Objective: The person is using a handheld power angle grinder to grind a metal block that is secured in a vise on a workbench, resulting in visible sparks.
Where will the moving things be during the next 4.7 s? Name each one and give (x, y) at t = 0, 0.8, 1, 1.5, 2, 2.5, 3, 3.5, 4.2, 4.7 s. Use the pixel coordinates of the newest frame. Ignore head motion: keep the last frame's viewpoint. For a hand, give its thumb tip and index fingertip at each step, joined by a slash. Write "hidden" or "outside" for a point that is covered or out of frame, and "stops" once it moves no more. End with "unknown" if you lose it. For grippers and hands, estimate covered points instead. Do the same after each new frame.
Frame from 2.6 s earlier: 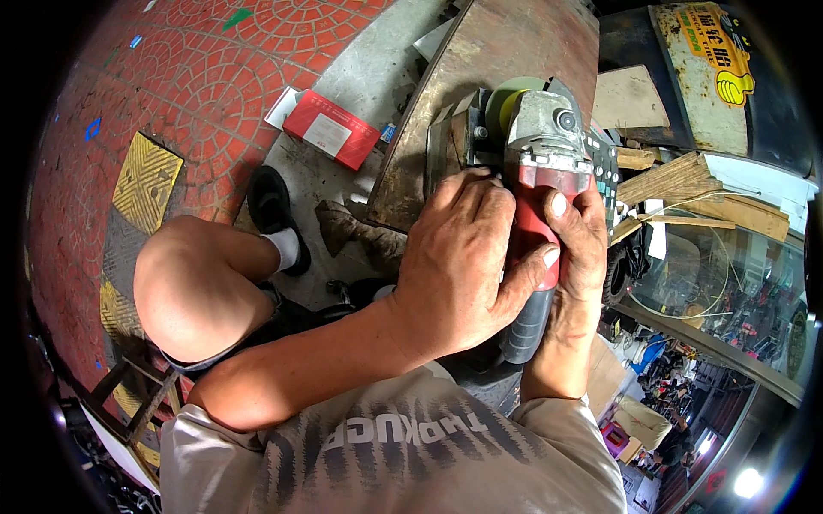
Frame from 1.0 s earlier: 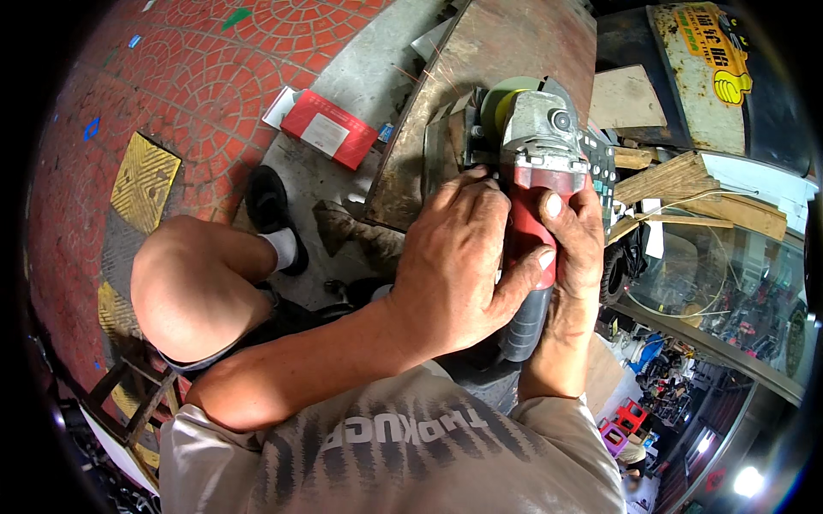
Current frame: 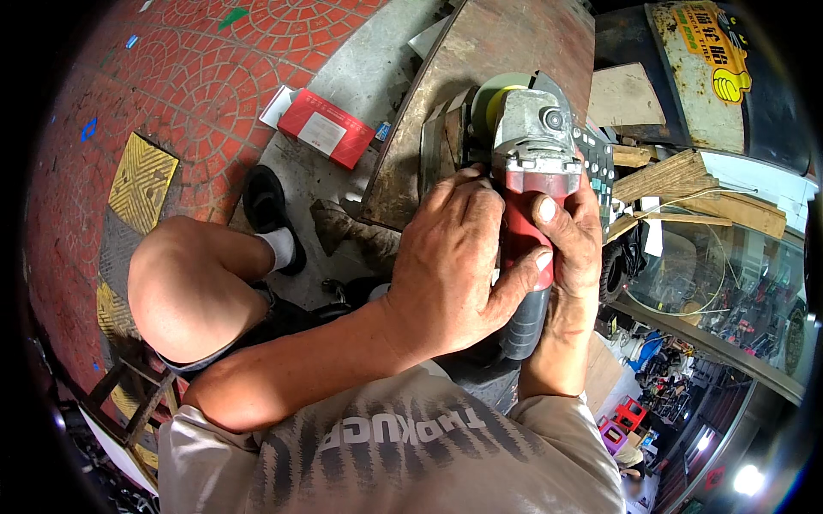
right hand: (534, 200)/(544, 125) (538, 200)/(547, 127) (538, 198)/(547, 126) (534, 200)/(544, 124) (538, 197)/(547, 127) (534, 199)/(544, 124) (543, 189)/(547, 123) (536, 186)/(544, 118) stops

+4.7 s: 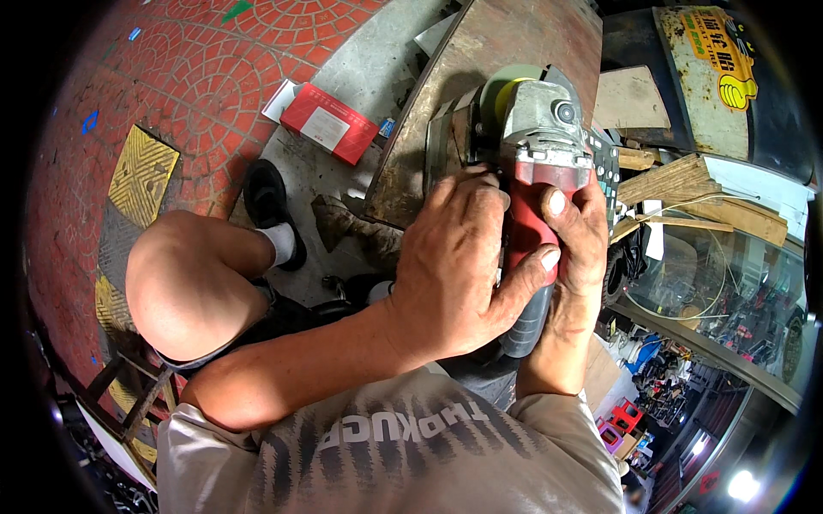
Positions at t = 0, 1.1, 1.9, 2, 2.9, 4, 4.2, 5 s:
left hand: (534, 250)/(522, 193) (538, 253)/(524, 196) (551, 267)/(521, 201) (544, 260)/(526, 200) (541, 255)/(524, 196) (543, 259)/(523, 199) (544, 260)/(523, 197) (548, 272)/(517, 202)

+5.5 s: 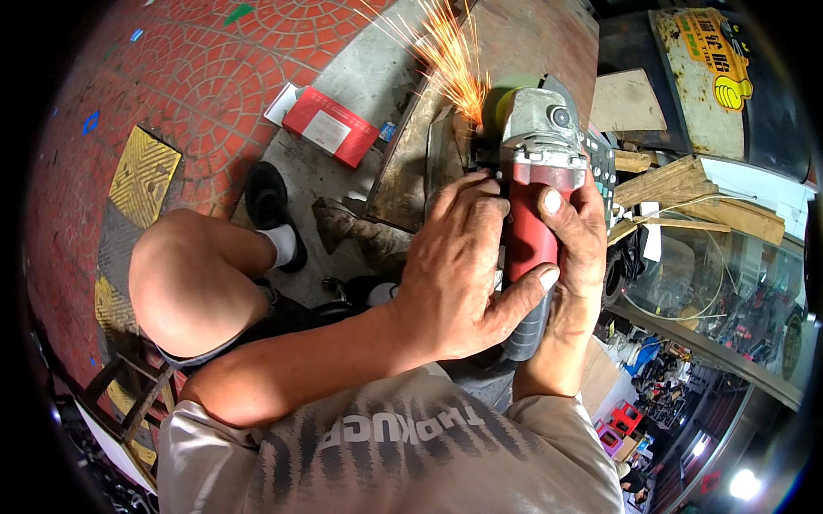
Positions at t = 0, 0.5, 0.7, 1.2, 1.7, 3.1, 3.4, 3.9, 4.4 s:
left hand: (544, 271)/(523, 198) (550, 277)/(515, 201) (551, 277)/(518, 201) (550, 273)/(517, 196) (553, 283)/(517, 207) (553, 285)/(514, 210) (551, 286)/(513, 210) (547, 285)/(513, 208) (547, 275)/(524, 203)

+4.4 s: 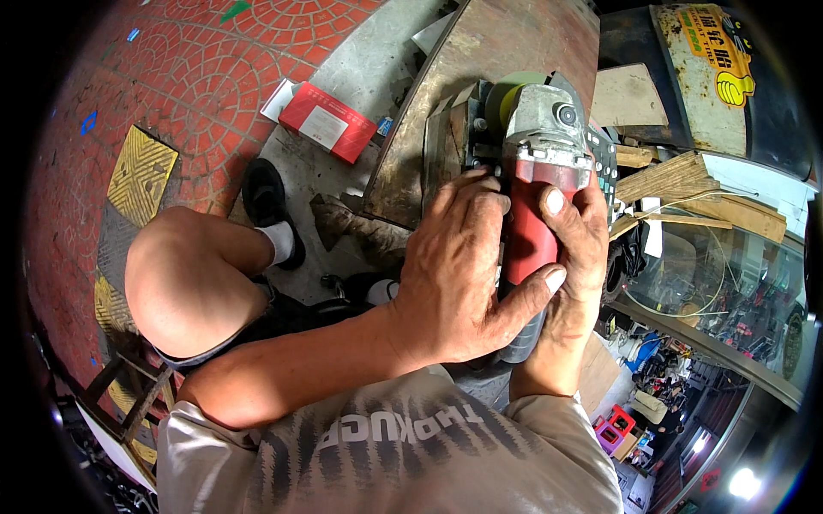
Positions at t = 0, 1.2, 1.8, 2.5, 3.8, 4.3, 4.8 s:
left hand: (547, 273)/(524, 198) (554, 268)/(511, 191) (551, 267)/(506, 193) (554, 275)/(511, 195) (547, 263)/(524, 199) (557, 263)/(510, 195) (549, 268)/(511, 197)

